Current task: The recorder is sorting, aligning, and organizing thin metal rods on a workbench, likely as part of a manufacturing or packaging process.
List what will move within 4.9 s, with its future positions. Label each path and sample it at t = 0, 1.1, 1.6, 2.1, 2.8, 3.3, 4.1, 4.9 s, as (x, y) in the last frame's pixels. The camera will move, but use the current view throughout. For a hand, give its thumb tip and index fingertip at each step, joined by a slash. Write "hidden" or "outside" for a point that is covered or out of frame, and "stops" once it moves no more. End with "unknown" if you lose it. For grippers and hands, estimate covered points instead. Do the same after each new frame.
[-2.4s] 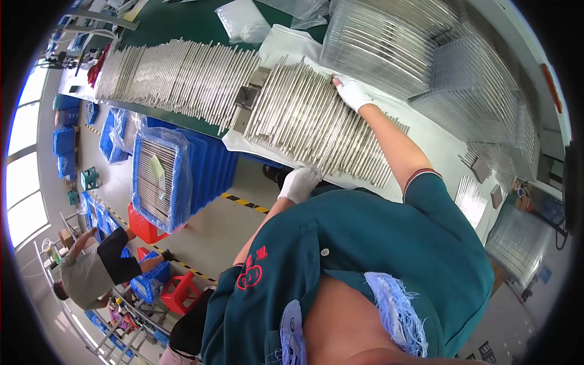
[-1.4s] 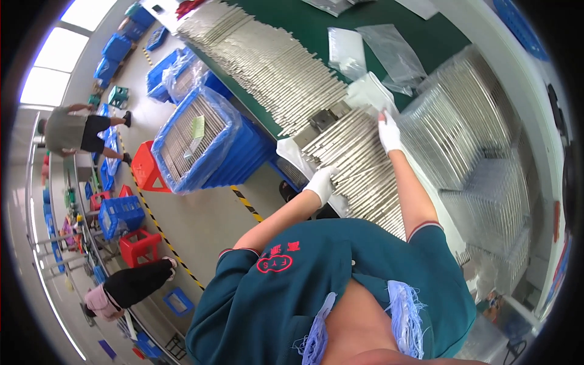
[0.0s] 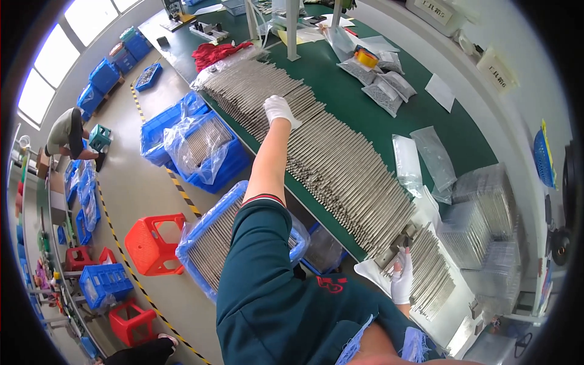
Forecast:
bundle of thin metal rods: (281, 108) (304, 115) (303, 119) (323, 165) (358, 255) (421, 288) (422, 285) (427, 286)
left hand: (299, 123)/(278, 104) (293, 119)/(290, 116) (294, 128)/(290, 128) (318, 190)/(319, 193) (374, 184)/(391, 200) (454, 240)/(452, 238) (395, 316)/(396, 318) (366, 257)/(367, 253)
right hand: (394, 262)/(407, 247) (366, 259)/(374, 242) (356, 266)/(360, 253) (338, 221)/(336, 185) (339, 277)/(337, 267) (409, 298)/(407, 287) (425, 277)/(437, 277) (437, 280)/(439, 278)

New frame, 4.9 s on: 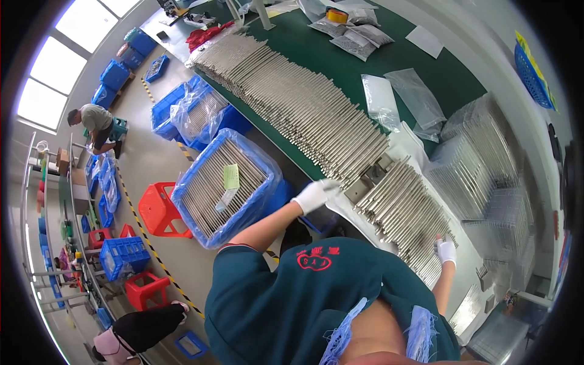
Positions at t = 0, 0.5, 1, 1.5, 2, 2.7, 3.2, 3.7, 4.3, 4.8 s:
bundle of thin metal rods: hidden (247, 69) (266, 70) (267, 70) (264, 72) (349, 201) (394, 228) (408, 213) (414, 211) hidden
single thin metal rod: hidden hidden hidden hidden (302, 74) (333, 67) stops
left hand: (337, 191)/(340, 189) (263, 73)/(242, 60) (261, 77)/(255, 73) (261, 80)/(258, 79) (267, 92)/(266, 91) (373, 175)/(350, 205) (429, 206)/(412, 221) (337, 175)/(340, 176) (288, 133)/(289, 128) (260, 180)/(262, 173)
right hand: (435, 235)/(439, 235) (410, 214)/(414, 211) (398, 195)/(401, 193) (379, 205)/(386, 200) (362, 188)/(379, 163) (343, 228)/(348, 205) (370, 247)/(375, 230) (401, 209)/(405, 210) (408, 210)/(423, 215) (375, 108)/(379, 105)

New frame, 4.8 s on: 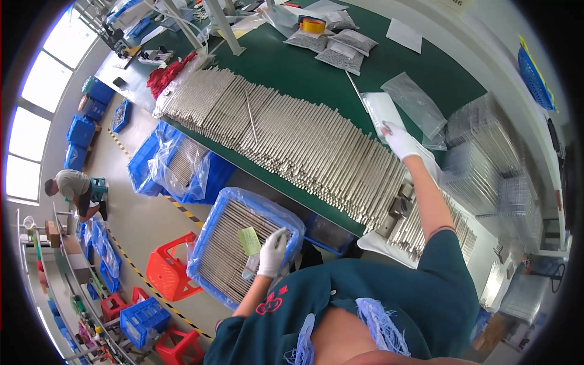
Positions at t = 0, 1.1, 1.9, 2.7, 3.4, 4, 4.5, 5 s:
single thin metal rod: (357, 92) (354, 89) (400, 220) (441, 231) hidden hidden hidden hidden
single thin metal rod: (250, 116) (249, 101) (388, 176) (443, 232) hidden hidden hidden hidden
left hand: (284, 238)/(282, 230) (255, 116)/(248, 116) (377, 193)/(375, 194) (407, 251)/(403, 256) (347, 239)/(346, 237) (248, 133)/(237, 123) (204, 81)/(188, 85) (210, 76)/(192, 86)
right hand: (384, 131)/(385, 124) (360, 113)/(352, 114) (389, 223)/(391, 206) (434, 245)/(438, 240) (442, 229)/(447, 218) (292, 136)/(286, 134) (229, 82)/(240, 93) (226, 84)/(240, 95)

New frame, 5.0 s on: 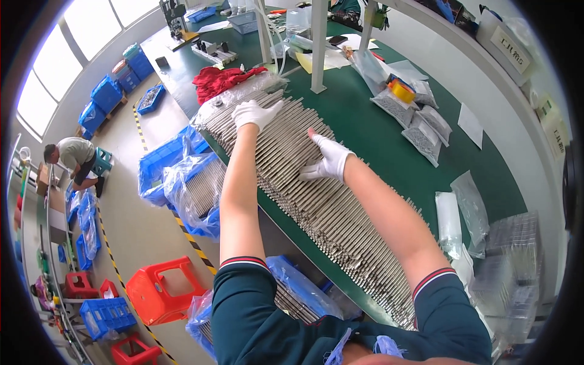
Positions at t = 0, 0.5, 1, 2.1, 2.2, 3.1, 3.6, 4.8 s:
large bundle of thin metal rods: (285, 141) (294, 150) (305, 153) (319, 163) (323, 165) (378, 338) (427, 352) (456, 349)
left hand: (283, 106)/(252, 108) (298, 115)/(265, 111) (282, 110)/(272, 109) (342, 143)/(326, 147) (345, 146)/(329, 150) (388, 334)/(384, 315) (421, 349)/(432, 330) (477, 324)/(472, 319)
right hand: (307, 128)/(311, 146) (310, 136)/(305, 146) (312, 154)/(317, 150) (350, 144)/(326, 141) (355, 147)/(333, 144) (389, 318)/(369, 313) (426, 361)/(415, 347) outside/(448, 345)

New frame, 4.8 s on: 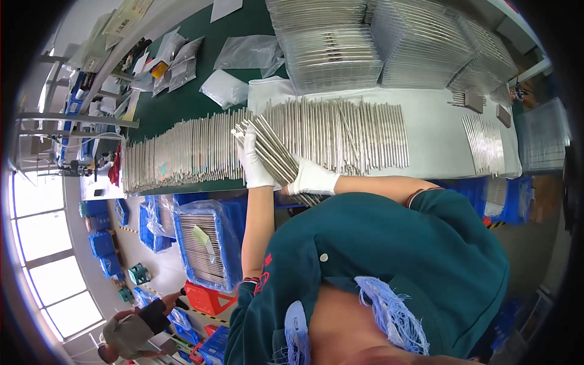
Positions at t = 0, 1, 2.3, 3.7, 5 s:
large bundle of thin metal rods: (278, 160) (322, 137) hidden hidden hidden
bundle of thin metal rods: hidden hidden hidden (152, 154) (162, 220)
left hand: (246, 129)/(256, 126) (326, 139)/(305, 115) (283, 220)/(268, 218) (150, 158)/(150, 158) (159, 229)/(169, 228)
right hand: (281, 192)/(282, 161) (323, 114)/(308, 120) (343, 123)/(343, 103) (347, 163)/(350, 142) (169, 207)/(153, 203)

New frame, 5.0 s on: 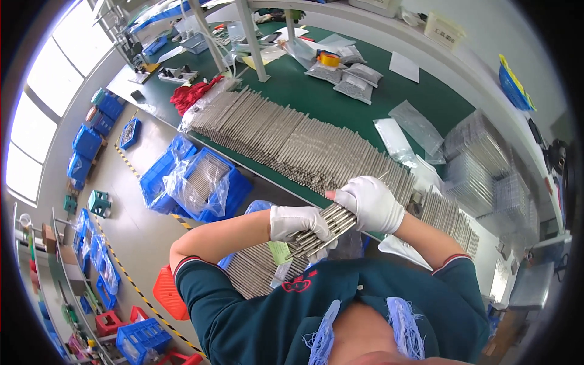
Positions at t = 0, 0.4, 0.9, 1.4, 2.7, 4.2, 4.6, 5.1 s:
bundle of thin metal rods: (330, 224) (369, 226) (430, 242) (465, 244) hidden hidden hidden hidden
bundle of thin metal rods: hidden hidden hidden hidden hidden (255, 117) (261, 118) (308, 155)
left hand: (331, 236)/(334, 240) (347, 184)/(351, 210) (441, 211)/(440, 210) (431, 210)/(425, 203) (294, 180)/(273, 167) (248, 118)/(245, 115) (253, 116)/(252, 116) (315, 172)/(319, 169)
right hand: (343, 214)/(333, 196) (361, 248)/(356, 238) (422, 264)/(417, 266) (457, 247)/(455, 247) (441, 224)/(444, 218) (404, 228)/(409, 216) (405, 241)/(412, 228) (373, 224)/(376, 189)

